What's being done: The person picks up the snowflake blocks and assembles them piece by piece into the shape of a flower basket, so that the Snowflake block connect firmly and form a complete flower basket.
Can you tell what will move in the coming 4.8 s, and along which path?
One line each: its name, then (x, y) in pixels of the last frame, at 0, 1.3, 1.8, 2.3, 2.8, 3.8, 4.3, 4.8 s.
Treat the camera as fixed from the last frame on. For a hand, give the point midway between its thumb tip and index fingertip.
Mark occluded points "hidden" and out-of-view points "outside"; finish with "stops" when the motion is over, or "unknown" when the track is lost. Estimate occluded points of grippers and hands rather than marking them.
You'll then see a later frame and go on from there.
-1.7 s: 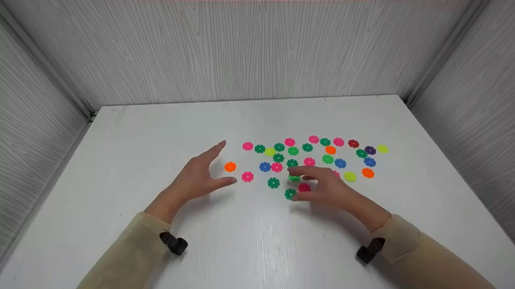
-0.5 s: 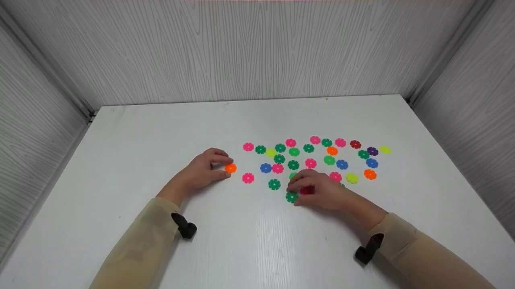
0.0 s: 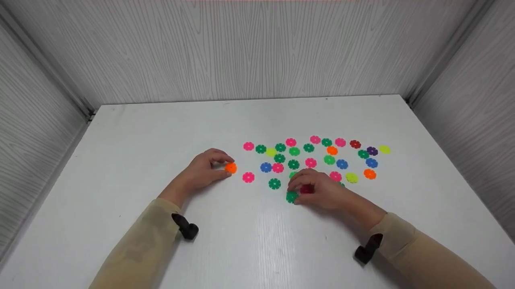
orange snowflake block: (231, 168) (261, 183) (265, 189) (266, 195) (268, 198) (249, 183) (254, 187) (260, 190)
dark green snowflake block: (292, 197) (286, 183) (277, 187) (278, 190) (278, 195) (260, 178) (264, 182) (269, 183)
left hand: (229, 164) (259, 180) (265, 187) (266, 192) (268, 196) (251, 179) (255, 182) (262, 188)
right hand: (288, 194) (283, 178) (277, 184) (279, 185) (277, 190) (270, 181) (271, 188) (269, 186)

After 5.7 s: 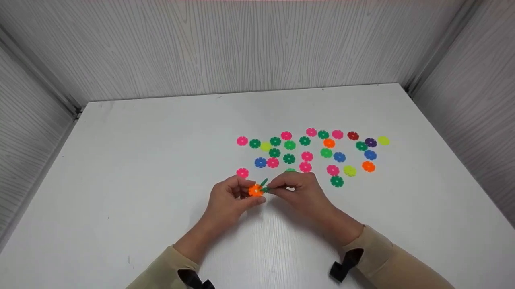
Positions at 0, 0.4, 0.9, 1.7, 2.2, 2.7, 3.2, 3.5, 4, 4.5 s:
orange snowflake block: (256, 191) (254, 189) (216, 163) (231, 171) (256, 185) (258, 186) (258, 189) (258, 187) (249, 180) (250, 180)
dark green snowflake block: (263, 183) (261, 179) (221, 152) (236, 160) (258, 174) (258, 175) (257, 177) (258, 175) (248, 168) (248, 168)
dark green snowflake block: (266, 189) (265, 185) (226, 156) (241, 165) (265, 179) (266, 178) (266, 179) (266, 177) (255, 171) (255, 171)
pink snowflake block: (242, 173) (242, 173) (242, 173) (261, 186) (269, 188) (270, 185) (270, 187) (270, 185) (261, 178) (262, 179)
left hand: (257, 188) (255, 183) (219, 158) (234, 167) (258, 182) (260, 184) (260, 185) (258, 183) (250, 176) (250, 177)
right hand: (263, 184) (264, 179) (244, 168) (253, 184) (262, 185) (264, 182) (263, 184) (265, 180) (299, 170) (296, 181)

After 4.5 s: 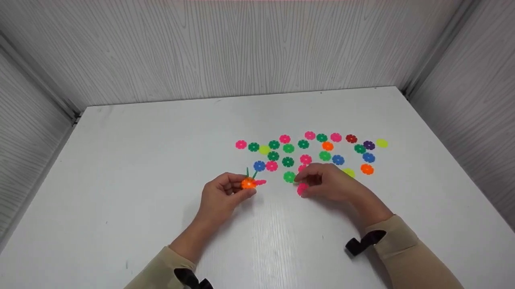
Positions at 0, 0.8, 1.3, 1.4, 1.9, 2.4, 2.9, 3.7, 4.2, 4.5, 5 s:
orange snowflake block: (249, 184) (254, 186) (258, 188) (256, 187) (258, 186) (259, 187) (261, 188) (256, 192) stops
dark green snowflake block: (247, 172) (253, 175) (253, 177) (252, 176) (250, 177) (251, 179) (252, 180) (245, 189) stops
dark green snowflake block: (254, 174) (260, 177) (260, 177) (259, 176) (259, 175) (258, 176) (259, 177) (250, 184) stops
pink snowflake block: (303, 189) (272, 186) (272, 184) (272, 184) (269, 186) (270, 187) (272, 187) (265, 185) stops
light green snowflake block: (290, 177) (290, 177) (290, 177) (290, 177) (290, 177) (290, 177) (290, 177) (290, 177) (289, 178) (290, 179) (270, 189)
right hand: (294, 184) (267, 182) (267, 180) (268, 180) (266, 182) (266, 182) (268, 182) (287, 165) (285, 173) (283, 175) (267, 186)

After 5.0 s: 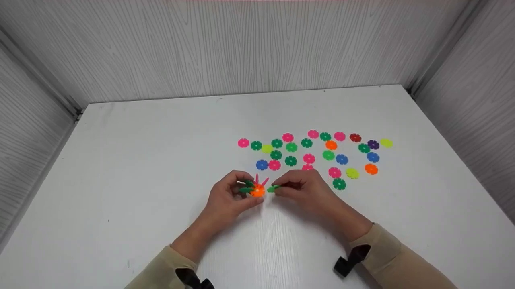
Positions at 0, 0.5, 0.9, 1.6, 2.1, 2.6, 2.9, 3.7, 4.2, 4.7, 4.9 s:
light green snowflake block: (273, 189) (270, 192) (270, 192) (271, 193) (273, 190) (267, 182) stops
pink snowflake block: (307, 168) (307, 168) (307, 168) (307, 168) (307, 168) (307, 168) (307, 170) (303, 177) (272, 186) stops
right hand: (270, 185) (267, 187) (266, 187) (265, 189) (269, 184) (294, 163) (303, 159) (292, 173) (267, 185) stops

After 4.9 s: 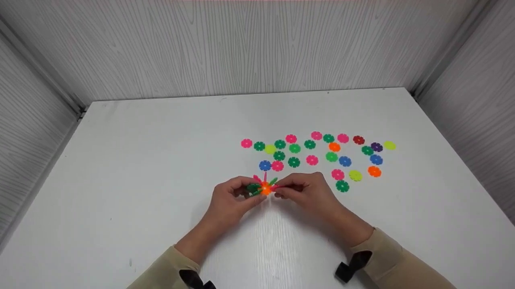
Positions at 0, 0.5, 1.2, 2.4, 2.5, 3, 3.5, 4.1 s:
orange snowflake block: (266, 189) (266, 189) (262, 185) (259, 182) (258, 181) (257, 181) (259, 181) (267, 181)
dark green snowflake block: (253, 188) (253, 189) (250, 185) (246, 182) (246, 182) (245, 182) (247, 182) (256, 185)
pink snowflake block: (257, 179) (256, 180) (252, 176) (249, 174) (249, 173) (248, 173) (249, 173) (254, 176)
pink snowflake block: (266, 177) (265, 177) (260, 173) (257, 171) (257, 170) (256, 170) (257, 170) (260, 171)
light green snowflake block: (274, 181) (274, 181) (269, 177) (265, 174) (265, 173) (264, 173) (265, 172) (270, 171)
pink snowflake block: (276, 188) (275, 189) (272, 185) (270, 181) (270, 181) (268, 179) (269, 179) hidden
pink snowflake block: (312, 160) (312, 160) (312, 160) (282, 188) (282, 190) (280, 194) (275, 186) (276, 181)
left hand: (261, 187) (261, 187) (257, 183) (255, 180) (254, 180) (254, 179) (255, 180) (259, 183)
right hand: (271, 186) (270, 185) (307, 154) (273, 182) (272, 182) (269, 182) (268, 182) (271, 179)

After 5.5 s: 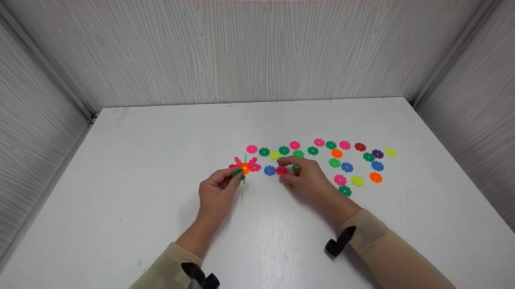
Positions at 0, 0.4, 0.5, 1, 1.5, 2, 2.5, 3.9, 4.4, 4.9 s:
orange snowflake block: (245, 168) (247, 169) (246, 169) (248, 170) (257, 176) (263, 178) (264, 179) (257, 177) (256, 181) (257, 187)
dark green snowflake block: (244, 178) (244, 179) (245, 180) (246, 180) (255, 187) (265, 189) (271, 187) (260, 188) (257, 192) (252, 197)
dark green snowflake block: (237, 172) (238, 172) (238, 172) (239, 174) (248, 181) (256, 185) (262, 190) (250, 187) (249, 189) hidden
pink snowflake block: (233, 166) (235, 167) (234, 168) (236, 168) (246, 173) (251, 178) (256, 185) (245, 180) (245, 180) hidden
pink snowflake block: (237, 161) (239, 161) (239, 161) (241, 162) (251, 166) (253, 171) (252, 176) (247, 171) (248, 172) (249, 178)
light green snowflake block: (245, 157) (247, 158) (247, 158) (249, 159) (260, 166) (261, 167) (257, 169) (254, 166) (256, 169) (259, 176)
pink snowflake block: (253, 161) (255, 161) (254, 162) (256, 163) (266, 171) (269, 170) (266, 167) (263, 167) (263, 173) (265, 180)
pink snowflake block: (256, 168) (257, 168) (258, 169) (258, 169) (267, 178) (273, 177) (272, 172) (268, 173) (267, 179) (267, 188)
pink snowflake block: (282, 171) (281, 177) (281, 177) (281, 188) (269, 185) (274, 181) (276, 179) (267, 182) (265, 188) (262, 196)
left hand: (238, 169) (240, 169) (240, 169) (242, 170) (251, 177) (255, 177) (258, 180) (249, 175) (249, 176) (252, 179)
right hand: (274, 168) (276, 171) (276, 173) (275, 185) (262, 184) (266, 178) (269, 176) (293, 161) (288, 169) (282, 169)

